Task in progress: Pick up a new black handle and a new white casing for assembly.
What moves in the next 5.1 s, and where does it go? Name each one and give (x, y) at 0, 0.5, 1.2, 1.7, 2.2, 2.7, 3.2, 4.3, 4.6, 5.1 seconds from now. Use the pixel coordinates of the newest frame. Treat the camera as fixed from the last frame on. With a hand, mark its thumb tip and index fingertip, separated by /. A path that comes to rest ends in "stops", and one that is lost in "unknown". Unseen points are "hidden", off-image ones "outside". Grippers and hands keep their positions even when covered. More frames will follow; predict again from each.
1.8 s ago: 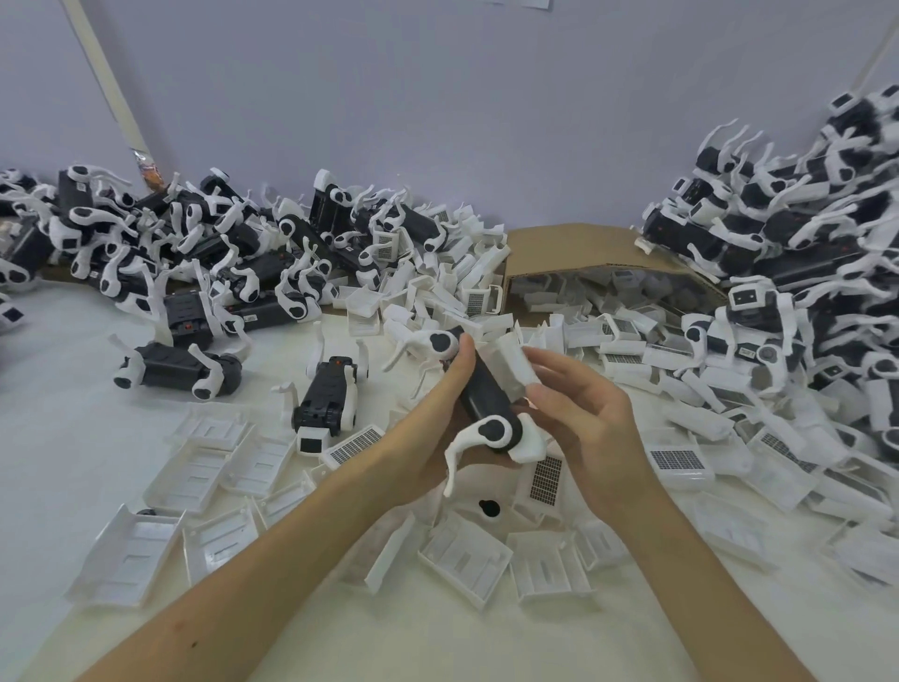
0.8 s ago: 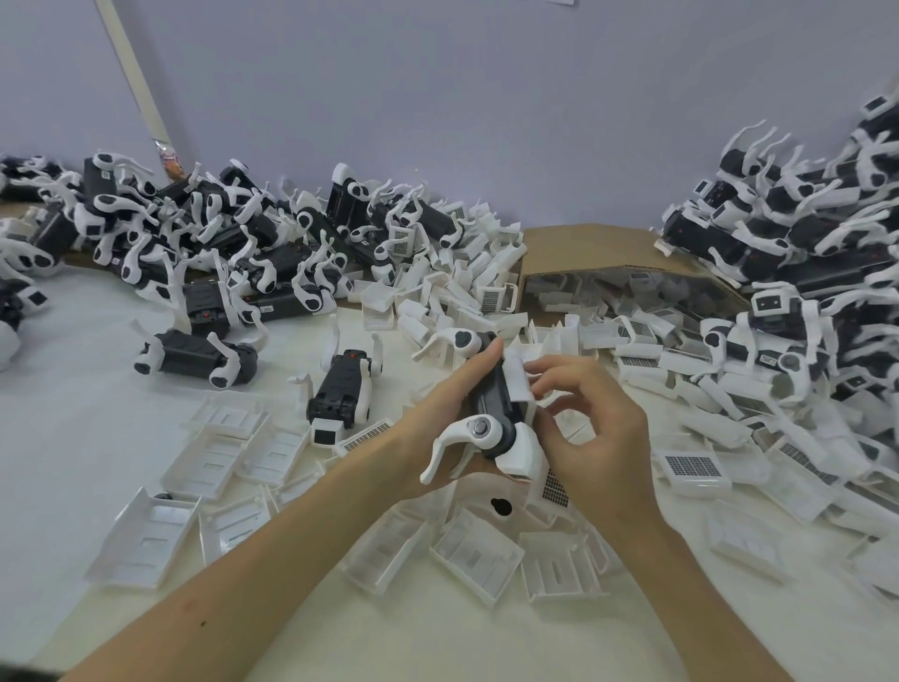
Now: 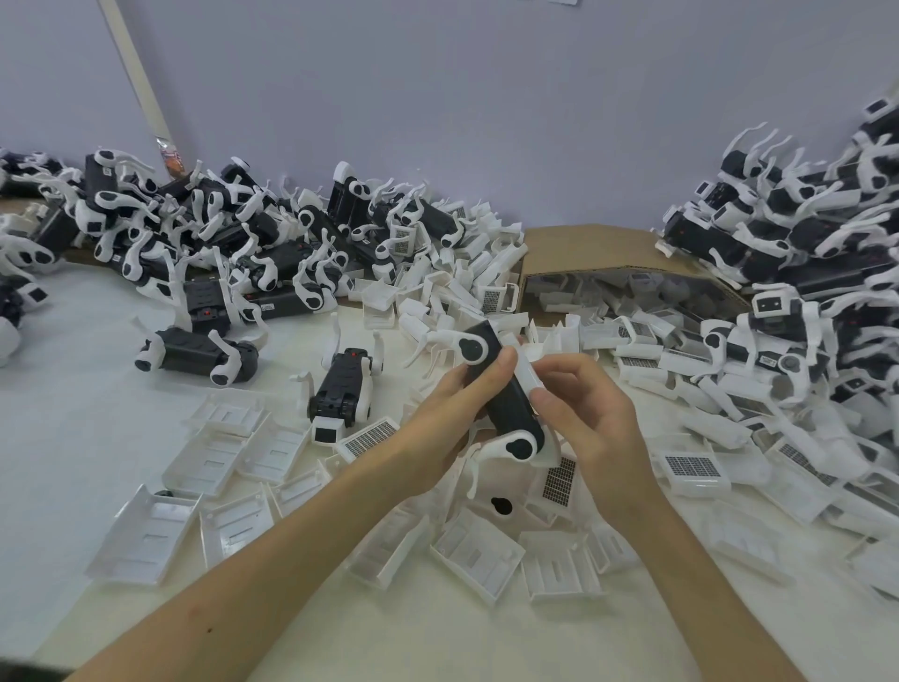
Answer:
black handle body with white legs: (503, 389) (500, 387) (486, 383) (519, 385) (549, 374) (515, 363) (527, 393) (545, 390) (553, 358) outside
white casing with grid panel: (528, 377) (525, 370) (510, 377) (545, 382) (530, 360) (515, 339) (525, 370) (522, 383) (529, 345) hidden
left hand: (518, 355)/(522, 352) (508, 347)/(514, 354) (500, 345)/(503, 351) (517, 404)/(533, 375) (543, 396)/(536, 353) (511, 376)/(505, 325) (515, 403)/(524, 345) (514, 413)/(516, 352) (499, 368)/(477, 304) (492, 354)/(482, 314)
right hand: (534, 391)/(529, 372) (531, 392)/(531, 364) (512, 404)/(515, 379) (502, 418)/(525, 370) (520, 412)/(530, 368) (524, 425)/(561, 335) (520, 411)/(540, 360) (529, 409)/(535, 358) (551, 381)/(546, 351) outside/(853, 128)

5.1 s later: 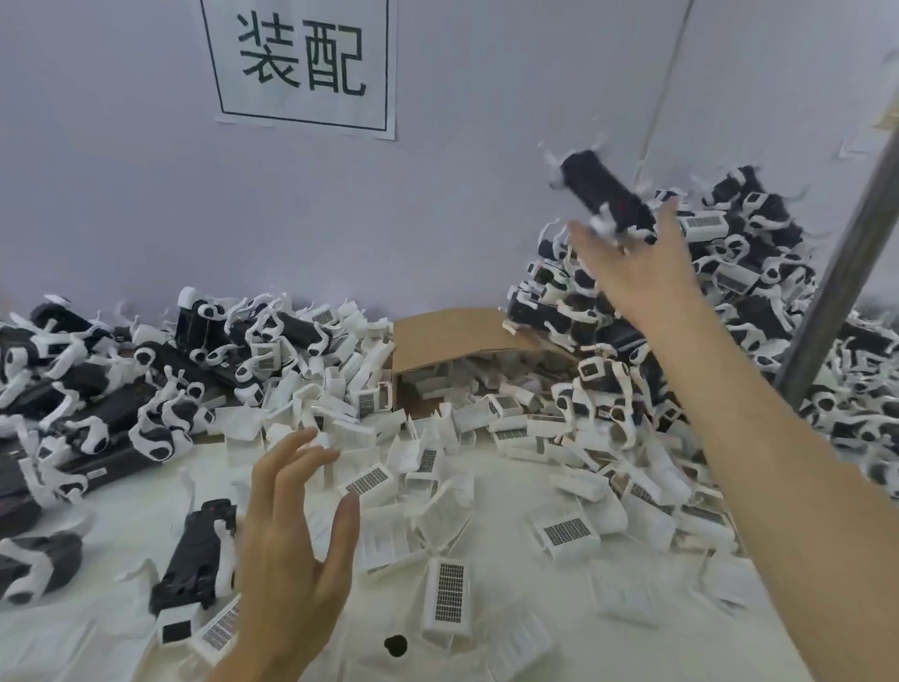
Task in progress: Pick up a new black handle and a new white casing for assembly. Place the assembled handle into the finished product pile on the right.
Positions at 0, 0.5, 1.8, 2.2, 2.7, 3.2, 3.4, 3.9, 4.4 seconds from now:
black handle body with white legs: (604, 193) (698, 174) hidden hidden hidden hidden hidden hidden hidden
black handle body with white legs: (195, 562) (195, 562) (277, 481) (339, 492) (357, 510) (376, 529) (375, 546) (380, 560) (379, 569)
white casing with grid panel: hidden (423, 480) (481, 487) (466, 499) (437, 495) (431, 498) (411, 533) (397, 538) (395, 541)
left hand: (351, 491)/(338, 448) (373, 497)/(363, 458) (267, 462)/(268, 439) (326, 475)/(347, 458) unknown
right hand: (643, 205)/(601, 236) (411, 488)/(408, 458) (471, 476)/(470, 455) (452, 474)/(452, 459) (433, 484)/(435, 445) (427, 487)/(435, 444) (405, 514)/(416, 464) (388, 519)/(395, 484) (392, 502)/(391, 496)

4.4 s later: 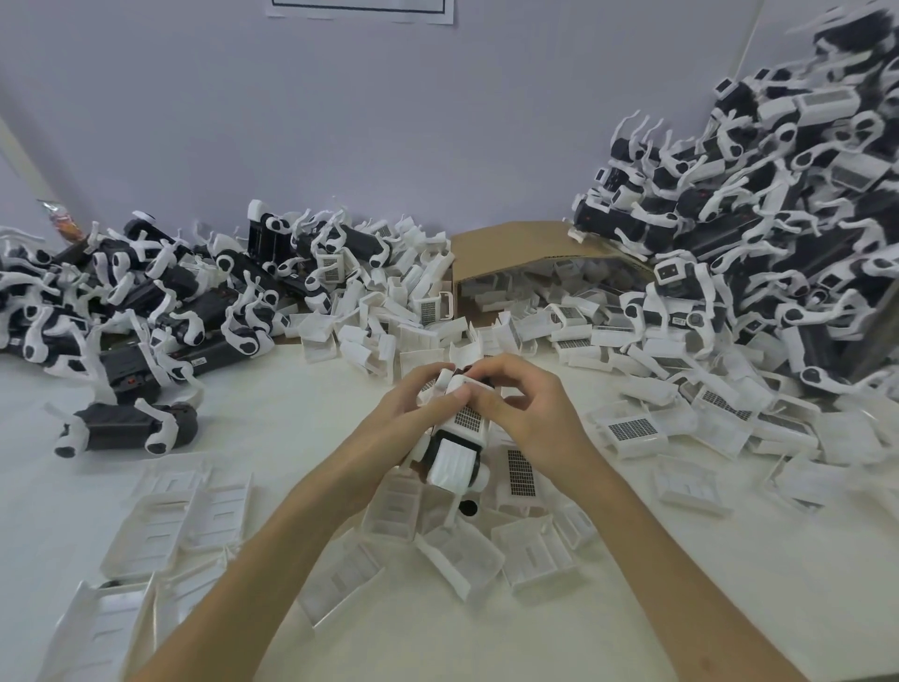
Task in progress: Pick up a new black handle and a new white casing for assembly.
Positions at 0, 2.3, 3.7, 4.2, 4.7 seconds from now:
black handle body with white legs: (455, 436) (451, 425) (420, 430) (502, 349) (441, 372)
white casing with grid panel: (466, 419) (457, 399) (428, 407) (455, 381) (463, 366)
left hand: (469, 382)/(470, 364) (444, 395)/(465, 406) (425, 399)/(437, 420) (433, 372)/(451, 362) (423, 350)/(446, 368)
right hand: (462, 385)/(462, 380) (470, 359)/(446, 377) (436, 447)/(418, 373) (487, 372)/(498, 338) (464, 377)/(460, 340)

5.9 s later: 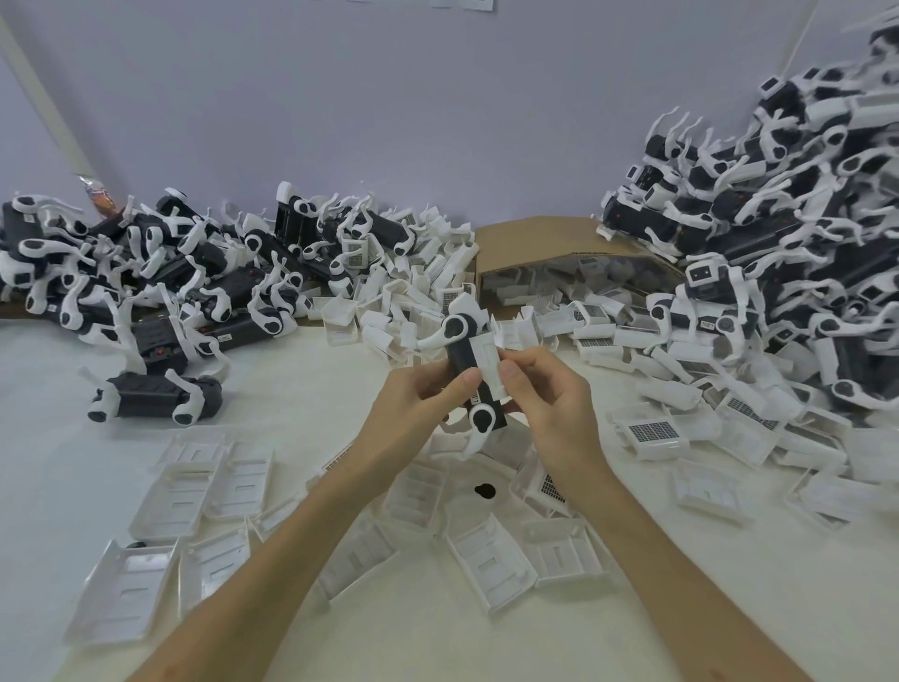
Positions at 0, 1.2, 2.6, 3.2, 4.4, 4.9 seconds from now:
black handle body with white legs: (471, 368) (464, 368) (469, 373) (467, 375) (494, 359) (496, 356)
white casing with grid panel: (487, 361) (469, 384) (477, 378) (468, 384) (501, 348) (496, 356)
left hand: (480, 361)/(501, 355) (470, 353)/(488, 352) (468, 347)/(500, 361) (478, 361)/(504, 364) (484, 354)/(492, 365) (486, 376)/(498, 364)
right hand: (503, 362)/(491, 358) (482, 373)/(465, 345) (454, 397)/(464, 355) (451, 407)/(465, 346) (517, 346)/(472, 347) (493, 371)/(477, 360)

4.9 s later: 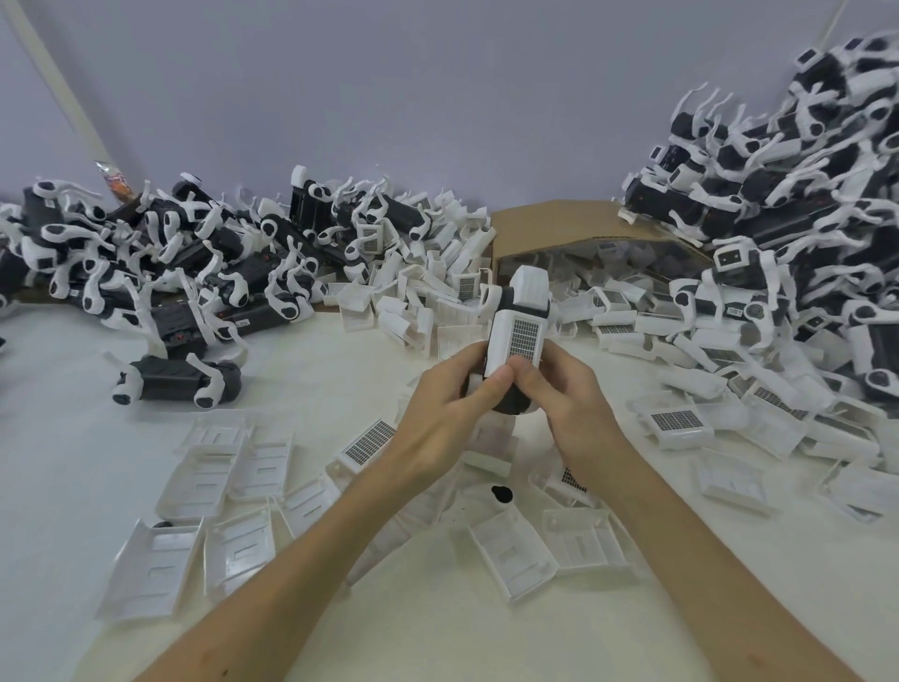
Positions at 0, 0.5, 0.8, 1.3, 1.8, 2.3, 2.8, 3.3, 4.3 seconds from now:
black handle body with white legs: (517, 342) (521, 340) (493, 344) (496, 376) (500, 404) (499, 406) (500, 371) (510, 339) (489, 395)
white casing with grid panel: (517, 342) (522, 342) (503, 354) (508, 393) (510, 413) (506, 415) (507, 392) (528, 355) (501, 400)
left hand: (507, 362)/(519, 351) (514, 365)/(524, 348) (486, 379)/(471, 322) (465, 407)/(476, 347) (507, 435)/(506, 371) (508, 442)/(497, 383) (506, 348)/(482, 309) (480, 352)/(456, 319) (466, 354)/(480, 369)
right hand: (514, 358)/(497, 346) (512, 355)/(501, 340) (498, 366)/(556, 320) (469, 400)/(496, 355) (473, 417)/(501, 390) (474, 419)/(497, 390) (487, 394)/(494, 355) (528, 344)/(516, 342) (459, 411)/(473, 355)

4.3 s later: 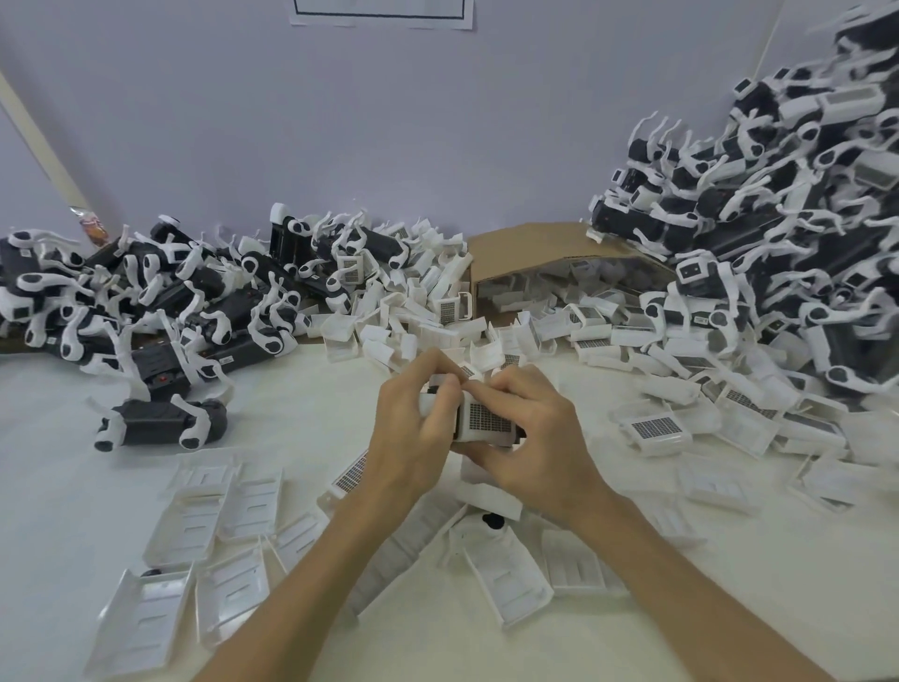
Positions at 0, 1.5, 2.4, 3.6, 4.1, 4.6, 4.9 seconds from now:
black handle body with white legs: (475, 415) (468, 402) (482, 371) (482, 368) (487, 375) (474, 373) (474, 377)
white casing with grid panel: (486, 419) (485, 404) (477, 389) (479, 396) (486, 402) (476, 403) (479, 406)
left hand: (450, 377)/(464, 390) (474, 372)/(458, 377) (481, 403)/(480, 353) (481, 374)/(491, 335) (490, 372)/(489, 339) (476, 370)/(485, 347) (492, 382)/(483, 352)
right hand: (446, 433)/(457, 377) (455, 425)/(470, 381) (492, 389)/(515, 323) (493, 372)/(481, 342) (500, 374)/(476, 367) (487, 374)/(479, 347) (491, 373)/(466, 366)

